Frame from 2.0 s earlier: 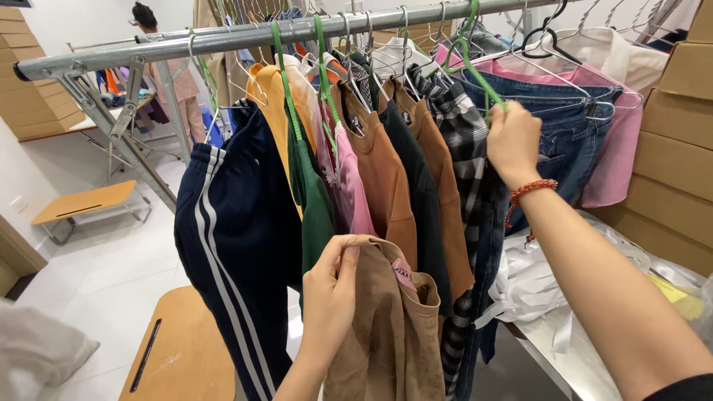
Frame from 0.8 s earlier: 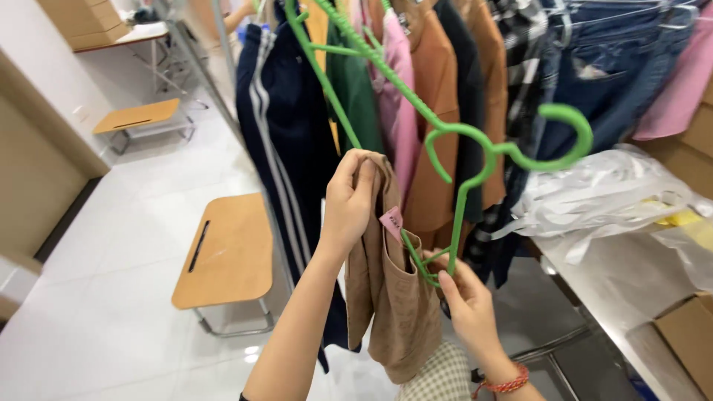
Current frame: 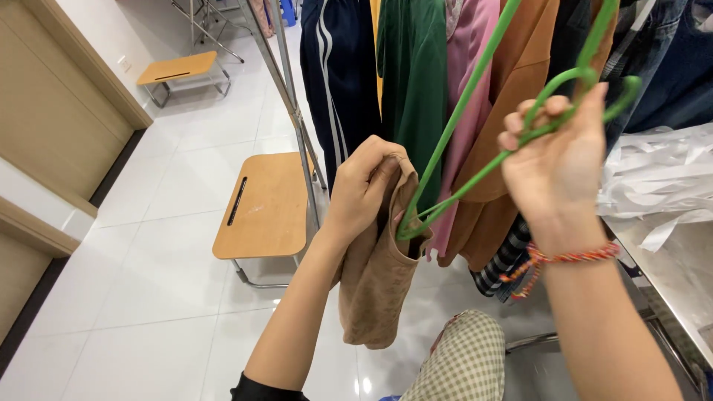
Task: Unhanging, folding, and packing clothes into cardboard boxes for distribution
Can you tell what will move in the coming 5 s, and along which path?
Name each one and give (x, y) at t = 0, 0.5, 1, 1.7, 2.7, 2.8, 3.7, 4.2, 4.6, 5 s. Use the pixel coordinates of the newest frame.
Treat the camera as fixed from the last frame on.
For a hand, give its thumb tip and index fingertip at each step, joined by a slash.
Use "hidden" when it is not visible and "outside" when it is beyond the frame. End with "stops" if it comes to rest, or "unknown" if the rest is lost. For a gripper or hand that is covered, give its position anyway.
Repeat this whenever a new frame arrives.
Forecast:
tan top with pink label: (377, 265) (387, 257) (391, 250) (381, 255) (240, 215) (232, 211) (276, 171) (288, 170) (307, 175) (316, 174)
green plastic hanger: (524, 100) (403, 146) (418, 169) (475, 72) outside outside outside stops
navy track pants with white stripes: (340, 78) (340, 78) (340, 78) (340, 78) (340, 78) (340, 78) (321, 74) (311, 79) (326, 70) (327, 54)
left hand: (391, 154)/(404, 170) (356, 148)/(359, 167) (341, 156)/(339, 176) (353, 160)/(359, 168) (214, 125)/(229, 140) (213, 120)/(227, 135) (305, 55)/(304, 62) (334, 60)/outside (351, 51)/outside (359, 35)/outside
right hand: (606, 86)/(557, 116) (459, 142)/(451, 162) (463, 156)/(476, 178) (557, 107)/(530, 101) outside outside outside (301, 48)/outside (344, 51)/(336, 3) (375, 30)/outside

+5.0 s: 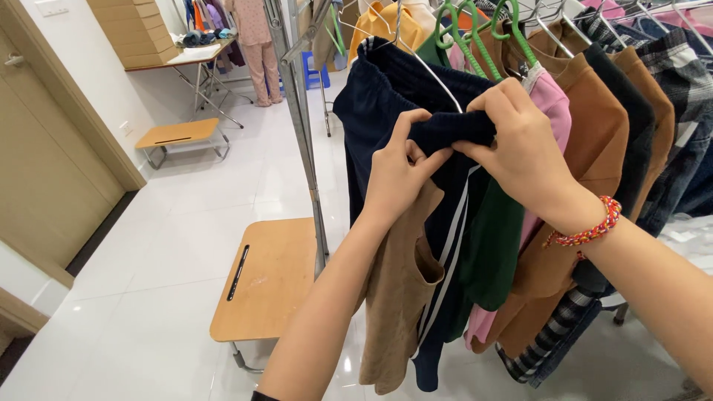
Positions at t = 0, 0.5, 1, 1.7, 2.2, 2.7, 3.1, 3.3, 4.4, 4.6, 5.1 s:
tan top with pink label: (396, 290) (397, 300) (429, 316) outside outside hidden hidden hidden hidden hidden hidden
navy track pants with white stripes: (429, 178) (439, 182) (630, 287) (630, 287) (630, 287) (630, 287) (475, 226) (457, 221) (394, 315) (401, 342) (414, 364)
silver wire hanger: (410, 53) (410, 53) (410, 53) (410, 53) (410, 53) (410, 53) (410, 53) (410, 53) (437, 78) (432, 113) (422, 89)
left hand: (446, 152)/(427, 120) (440, 159)/(423, 125) (482, 138)/(480, 129) unknown
right hand: (459, 148)/(471, 112) (470, 146)/(465, 78) (460, 298)/(469, 218) unknown

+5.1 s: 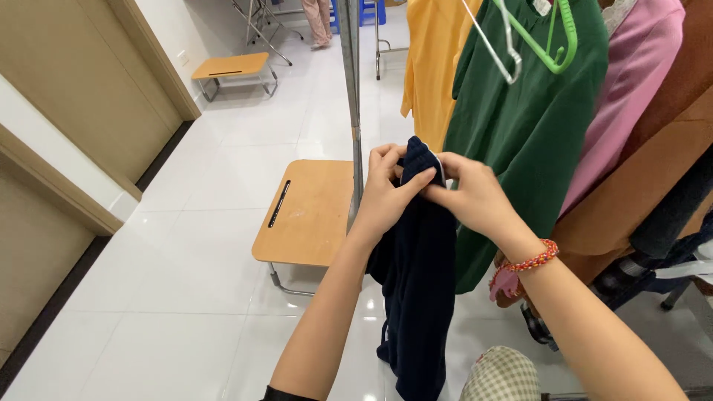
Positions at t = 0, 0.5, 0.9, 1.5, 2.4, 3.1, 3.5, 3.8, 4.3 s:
green plastic hanger: (546, 33) (546, 33) (546, 33) (593, 8) (554, 203) (572, 181) (510, 239) (501, 224) (467, 225)
navy track pants with white stripes: (421, 267) (429, 249) (432, 243) (417, 255) (446, 288) (445, 291) (459, 279) (461, 280) (486, 292)
left hand: (426, 167)/(418, 155) (361, 213)/(361, 197) (421, 173)/(421, 185) (419, 161)/(424, 171) (471, 180)/(455, 192) (464, 158)/(454, 203) (394, 214)/(408, 205) (346, 198)/(384, 192) (376, 198)/(410, 179)
right hand: (420, 193)/(418, 161) (497, 165)/(476, 161) (536, 4)/outside (571, 97)/(561, 91) (606, 197)/(570, 181) (613, 197)/(603, 228) (556, 219)/(563, 237) (551, 200)/(559, 231) (463, 195)/(475, 199)

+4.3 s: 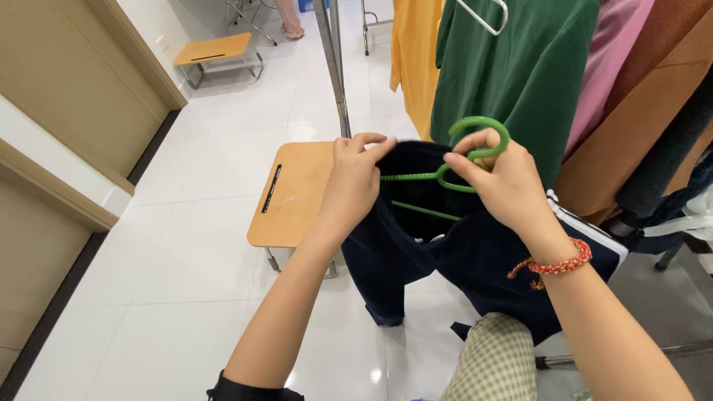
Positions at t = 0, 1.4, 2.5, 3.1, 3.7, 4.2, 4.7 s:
green plastic hanger: (451, 184) (573, 91) outside outside hidden hidden hidden
navy track pants with white stripes: (479, 256) (549, 239) (460, 129) stops
silver wire hanger: (485, 16) (485, 16) outside outside outside hidden hidden
left hand: (362, 167)/(396, 146) outside (440, 34)/(439, 22) (425, 25)/(441, 23) outside outside outside
right hand: (450, 158)/(462, 161) (662, 220)/(677, 151) outside outside outside unknown

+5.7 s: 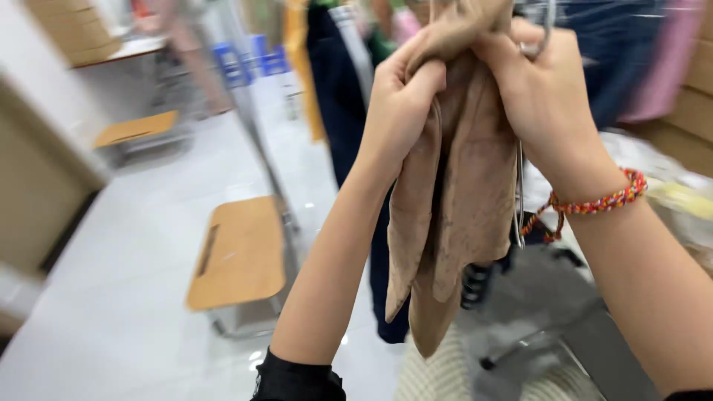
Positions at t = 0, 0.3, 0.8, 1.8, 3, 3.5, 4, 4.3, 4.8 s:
tan top with pink label: (457, 178) (317, 200) (235, 244) (240, 228) (285, 243) (306, 242) (281, 239) (318, 199) (299, 111)
silver wire hanger: (520, 167) (370, 156) (356, 127) (285, 117) (288, 166) (265, 178) (247, 163) (261, 119) outside
left hand: (439, 71)/(449, 23) (263, 118)/(261, 110) (228, 150)/(233, 149) (215, 142)/(223, 151) (199, 212)/(205, 213) (212, 211)/(218, 208) (196, 183)/(203, 176) (226, 144)/(231, 132) (259, 144)/(273, 136)
right hand: (474, 36)/(509, 76) (360, 130)/(364, 145) (396, 69)/(383, 79) (332, 83)/(333, 113) (295, 154)/(312, 175) (270, 186)/(282, 179) (351, 205)/(341, 213) (359, 167)/(342, 167) (306, 35)/(297, 25)

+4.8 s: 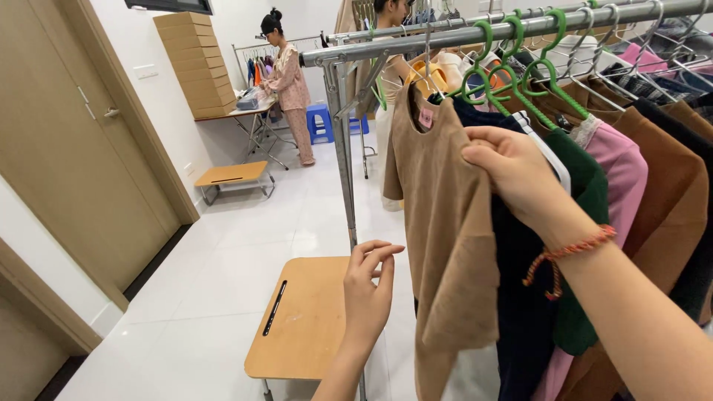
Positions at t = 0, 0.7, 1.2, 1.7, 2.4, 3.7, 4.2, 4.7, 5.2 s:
tan top with pink label: (446, 234) (577, 331) stops
left hand: (388, 258)/(403, 251) (565, 359)/(574, 352) outside outside outside outside outside outside outside
right hand: (463, 155)/(451, 142) (560, 342)/(545, 309) unknown

